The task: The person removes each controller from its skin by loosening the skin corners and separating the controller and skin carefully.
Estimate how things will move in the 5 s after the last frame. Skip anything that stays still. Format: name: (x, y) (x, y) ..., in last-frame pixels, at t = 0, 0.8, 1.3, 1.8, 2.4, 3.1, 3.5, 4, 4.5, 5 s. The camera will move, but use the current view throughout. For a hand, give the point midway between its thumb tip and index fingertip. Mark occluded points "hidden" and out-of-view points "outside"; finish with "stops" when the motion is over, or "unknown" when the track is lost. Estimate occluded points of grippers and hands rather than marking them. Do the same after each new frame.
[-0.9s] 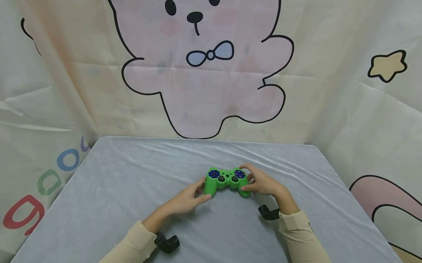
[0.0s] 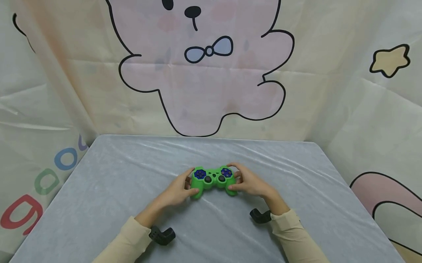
blue game controller: (214, 178) (203, 181) (203, 182) (203, 183) (203, 188) (202, 191) (202, 192) (203, 194) (203, 191) (203, 190)
green silicone controller skin: (214, 180) (203, 183) (203, 185) (203, 187) (203, 192) (203, 195) (203, 197) (203, 199) (203, 196) (204, 195)
left hand: (198, 179) (188, 183) (187, 176) (188, 172) (194, 175) (193, 185) (193, 187) (194, 189) (191, 186) (188, 188)
right hand: (229, 178) (217, 179) (217, 181) (218, 183) (218, 190) (215, 190) (216, 185) (216, 187) (216, 184) (217, 183)

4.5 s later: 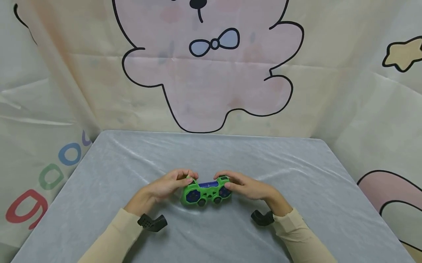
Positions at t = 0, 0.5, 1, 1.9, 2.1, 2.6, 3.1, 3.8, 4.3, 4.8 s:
right hand: (222, 181) (223, 180) (223, 179) (222, 175) (222, 175) (223, 170) (222, 174) (225, 183) (228, 186) (231, 182)

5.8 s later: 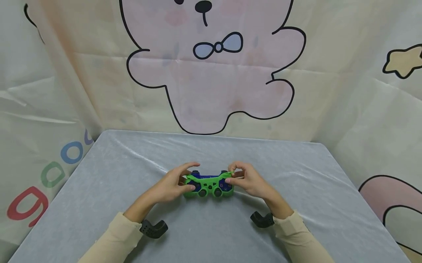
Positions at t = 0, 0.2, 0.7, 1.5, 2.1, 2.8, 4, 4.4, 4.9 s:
blue game controller: (210, 181) (210, 181) (208, 177) (208, 176) stops
green silicone controller skin: (210, 186) (210, 186) (209, 182) (208, 181) (208, 178) (208, 181) (208, 178) stops
right hand: (231, 180) (231, 179) (230, 176) (232, 181) (222, 175) stops

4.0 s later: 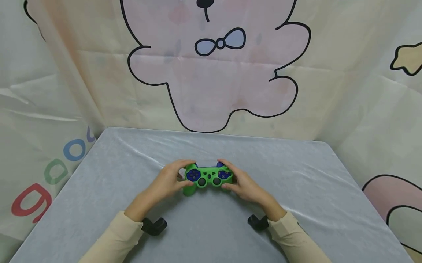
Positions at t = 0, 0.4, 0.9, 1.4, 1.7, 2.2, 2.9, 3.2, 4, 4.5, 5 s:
left hand: (197, 174) (196, 173) (197, 174) (194, 180) (198, 176) (205, 179) (202, 186) (204, 180) (204, 182) (200, 186) (194, 176)
right hand: (222, 174) (222, 173) (222, 173) (222, 173) (223, 173) (223, 173) (222, 173) (222, 173) (221, 182) stops

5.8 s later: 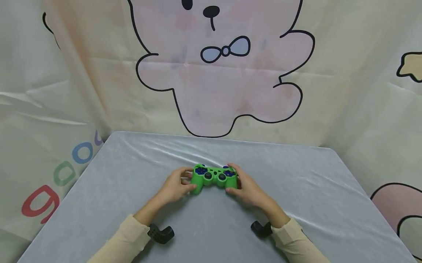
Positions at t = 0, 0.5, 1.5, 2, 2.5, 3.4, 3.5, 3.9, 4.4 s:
left hand: (197, 179) (196, 179) (200, 185) (200, 179) (209, 182) (207, 188) (206, 188) (206, 190) (203, 192)
right hand: (230, 177) (230, 178) (231, 179) (231, 179) (229, 179) (228, 180) (228, 180) (227, 182) (229, 187)

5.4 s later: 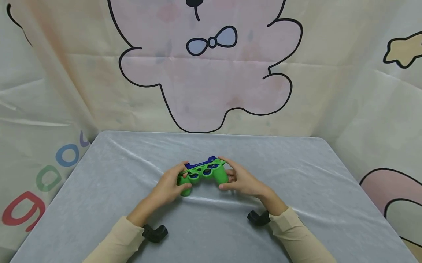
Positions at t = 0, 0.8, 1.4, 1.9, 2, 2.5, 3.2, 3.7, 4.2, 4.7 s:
left hand: (190, 184) (191, 186) (190, 185) (191, 186) (191, 186) (190, 175) (192, 172) (192, 179) (191, 179) (196, 175)
right hand: (222, 173) (225, 180) (222, 174) (225, 179) (225, 181) (225, 180) (224, 172) (223, 172) (223, 172) (220, 175)

